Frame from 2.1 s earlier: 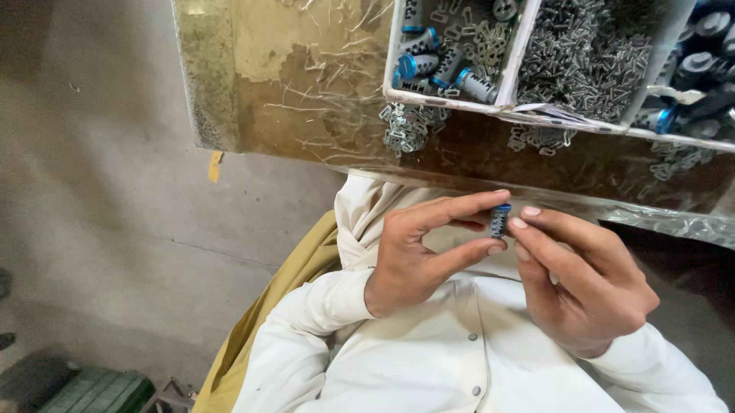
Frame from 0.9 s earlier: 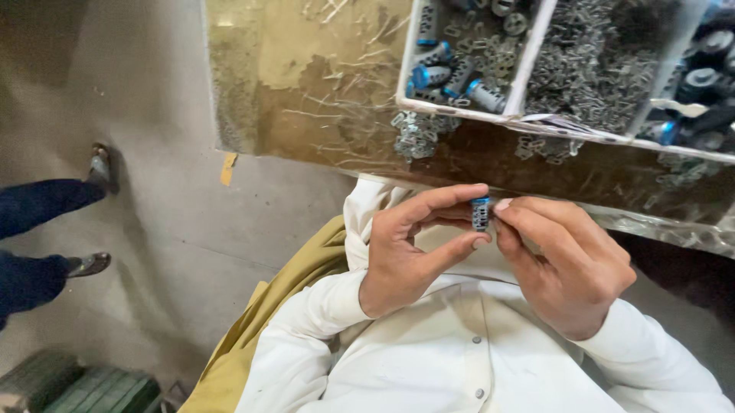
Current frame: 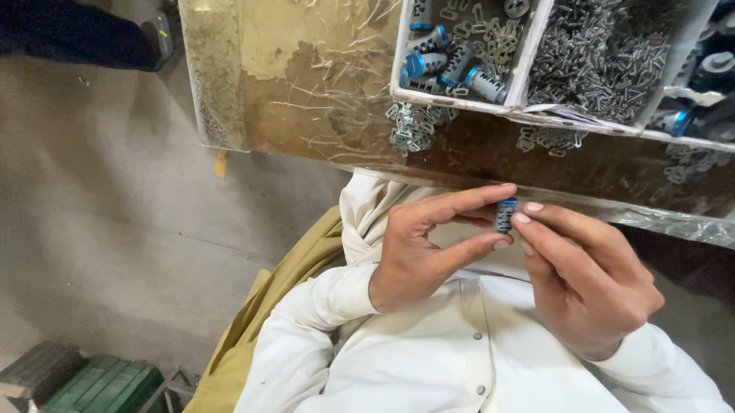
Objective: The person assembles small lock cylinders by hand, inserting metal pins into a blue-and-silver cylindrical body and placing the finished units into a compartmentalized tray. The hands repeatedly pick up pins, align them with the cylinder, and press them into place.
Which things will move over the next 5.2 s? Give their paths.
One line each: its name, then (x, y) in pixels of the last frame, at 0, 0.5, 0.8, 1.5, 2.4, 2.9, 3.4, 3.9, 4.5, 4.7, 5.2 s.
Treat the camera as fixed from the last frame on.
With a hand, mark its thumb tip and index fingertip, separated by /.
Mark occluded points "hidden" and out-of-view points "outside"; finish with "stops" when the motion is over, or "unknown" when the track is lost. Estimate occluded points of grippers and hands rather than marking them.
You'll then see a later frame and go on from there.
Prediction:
silver lock cylinder with blue cap: (505, 215) (455, 195) (460, 204) (506, 224) (533, 232) (514, 237) (504, 236) (470, 298) hidden hidden hidden
silver lock cylinder with blue cap: (456, 64) (456, 64) (456, 64) (456, 64) (456, 64) (456, 64) (456, 64) (456, 64) (457, 61) (457, 60) (564, 206)
black-headed keys on a ring: (712, 106) (712, 106) (712, 106) (712, 106) (712, 106) (642, 180) (587, 237) (511, 294) hidden hidden hidden
small metal lock wafer: hidden (480, 193) (482, 200) (528, 232) hidden hidden hidden hidden hidden hidden hidden
left hand: (500, 245)/(507, 187) (457, 225)/(450, 168) (462, 234)/(458, 179) (502, 255)/(507, 198) (509, 255)/(524, 223) (496, 255)/(506, 226) (486, 254)/(497, 227) (462, 191)/(458, 139) (475, 51)/(477, 33) (469, 76)/(472, 57) (530, 232)/(547, 172)
right hand: (524, 229)/(527, 214) (528, 213)/(530, 197) (499, 212)/(498, 200) (541, 234)/(555, 224) (531, 239)/(553, 210) (701, 197)/(701, 178) (567, 227)/(579, 205) (484, 302)/(474, 277) (628, 220)/(624, 204) (588, 228)/(593, 199) (584, 206)/(599, 186)

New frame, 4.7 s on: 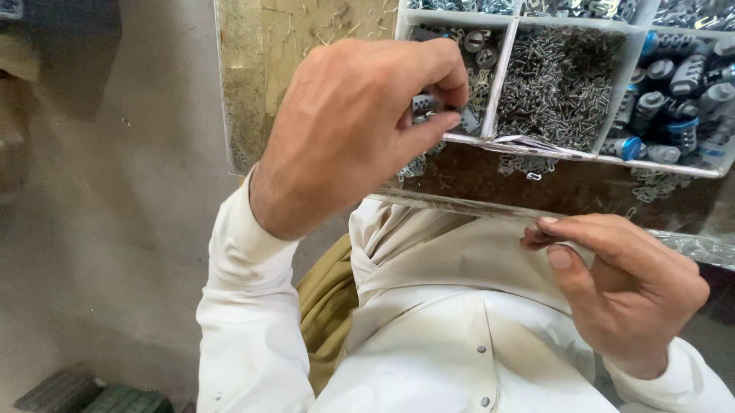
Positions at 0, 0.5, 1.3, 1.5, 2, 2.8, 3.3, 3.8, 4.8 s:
silver lock cylinder with blue cap: (425, 106) (532, 224) (580, 36) (574, 41) (570, 52) stops
left hand: (437, 117)/(437, 102) (502, 247)/(515, 194) (560, 71)/outside (547, 85)/(593, 6) (545, 100)/(586, 16) (543, 100)/(580, 15) (547, 93)/(584, 13) (543, 96)/(582, 7) (542, 95)/(586, 8)
right hand: (557, 242)/(561, 217) (552, 223)/(564, 205) (583, 106)/(597, 81) (581, 112)/(598, 93) (598, 54)/(623, 58) (579, 66)/(606, 73) (583, 113)/(598, 92) (583, 102)/(606, 97) (601, 99)/(612, 90)

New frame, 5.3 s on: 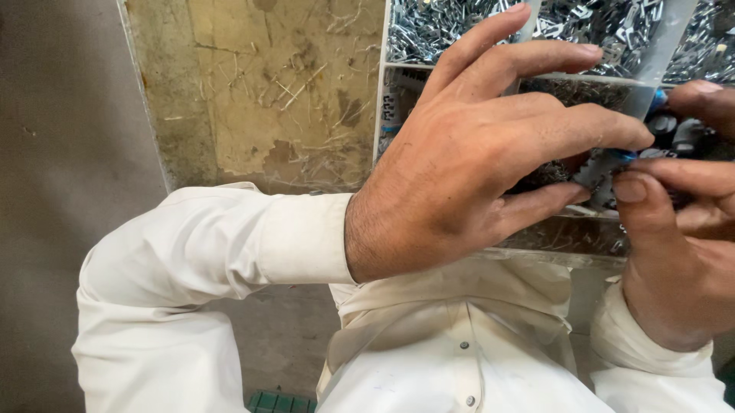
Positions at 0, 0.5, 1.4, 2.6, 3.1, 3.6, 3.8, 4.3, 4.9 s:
silver lock cylinder with blue cap: (604, 165) (601, 137) (608, 157) (619, 157) (624, 159) (622, 172) (621, 175) (620, 169) (624, 168)
left hand: (573, 193)/(642, 127) (582, 167)/(646, 97) (576, 189)/(638, 125) (588, 197)/(656, 126) (591, 200)/(658, 128) (595, 208)/(663, 138) (586, 208)/(656, 145) (585, 205)/(648, 137) (593, 202)/(645, 134)
right hand: (622, 175)/(639, 171) (565, 190)/(601, 169) (618, 172)/(632, 170) (633, 182)/(643, 170) (618, 176)/(641, 162) (628, 182)/(656, 164) (626, 179)/(653, 161) (598, 185)/(640, 176) (611, 177)/(633, 162)

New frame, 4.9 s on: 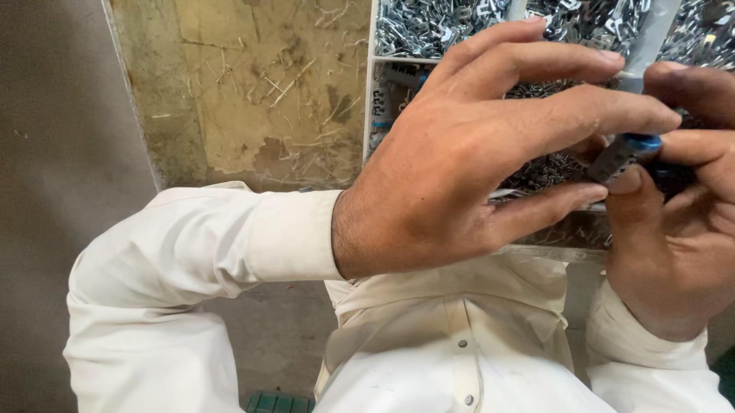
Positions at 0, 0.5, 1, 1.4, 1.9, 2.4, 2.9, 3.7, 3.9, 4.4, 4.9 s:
silver lock cylinder with blue cap: (622, 157) (620, 156) (629, 165) (627, 164) (627, 169) (635, 168) (628, 167) (629, 166) (631, 169) (630, 166) (605, 156)
left hand: (591, 193)/(644, 121) (592, 199)/(660, 121) (577, 205)/(636, 139) (579, 204)/(634, 136) (579, 204)/(641, 140) (569, 205)/(639, 141) (562, 206)/(632, 141) (561, 206)/(640, 137) (564, 208)/(631, 147) (564, 210)/(635, 140) (567, 193)/(624, 122)
right hand: (608, 167)/(631, 152) (614, 172)/(637, 158) (602, 170)/(644, 158) (618, 169)/(646, 158) (624, 167)/(644, 163) (631, 177)/(650, 173) (639, 176)/(644, 168) (638, 167)/(637, 160) (630, 168)/(635, 161) (648, 177)/(634, 160) (618, 181)/(623, 177)

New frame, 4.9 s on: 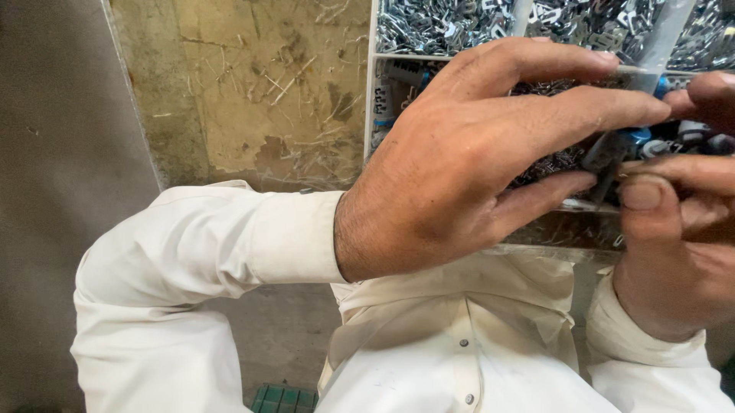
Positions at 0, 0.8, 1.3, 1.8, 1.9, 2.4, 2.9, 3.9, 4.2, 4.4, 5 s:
silver lock cylinder with blue cap: (614, 149) (597, 212) (562, 361) (549, 337) (540, 335) (531, 323) (531, 324) (537, 296) (545, 304) (539, 302) (534, 305)
black-headed keys on a ring: hidden hidden hidden hidden hidden outside outside (703, 210) stops
small metal lock wafer: hidden hidden hidden hidden hidden hidden hidden (601, 271) (556, 289) (554, 313) hidden
left hand: (574, 188)/(635, 113) (569, 241)/(627, 177) (558, 387)/(569, 337) (542, 363)/(554, 317) (537, 360)/(545, 312) (529, 350)/(535, 301) (530, 352)/(537, 302) (534, 323)/(540, 273) (542, 332)/(547, 279) (533, 327)/(542, 277) (523, 327)/(541, 289)
right hand: (629, 176)/(635, 171) outside outside unknown

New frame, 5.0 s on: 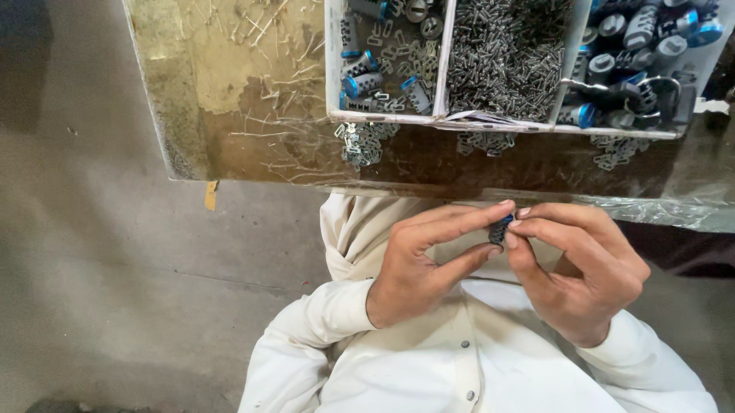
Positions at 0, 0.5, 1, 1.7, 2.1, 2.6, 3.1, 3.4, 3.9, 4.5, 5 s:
silver lock cylinder with blue cap: (500, 228) (475, 215) (472, 215) (481, 219) (484, 225) (480, 225) (392, 203) (398, 201) (439, 213) (471, 224) (470, 220)
small metal lock wafer: hidden hidden (503, 166) (494, 212) (500, 227) hidden hidden hidden hidden hidden hidden
left hand: (492, 256)/(504, 207) (472, 243)/(474, 191) (469, 244)/(467, 193) (477, 246)/(477, 193) (479, 249)/(481, 198) (473, 250)/(477, 202) (403, 228)/(387, 182) (406, 228)/(391, 181) (442, 242)/(432, 189) (465, 251)/(468, 201) (468, 247)/(466, 197)
right hand: (513, 230)/(527, 219) (516, 193)/(516, 173) (512, 202)/(518, 179) (501, 225)/(512, 213) (511, 233)/(523, 224) (491, 226)/(502, 215) (425, 175)/(408, 146) (435, 187)/(431, 162) (466, 226)/(465, 210) (484, 234)/(494, 222) (503, 205)/(512, 188)

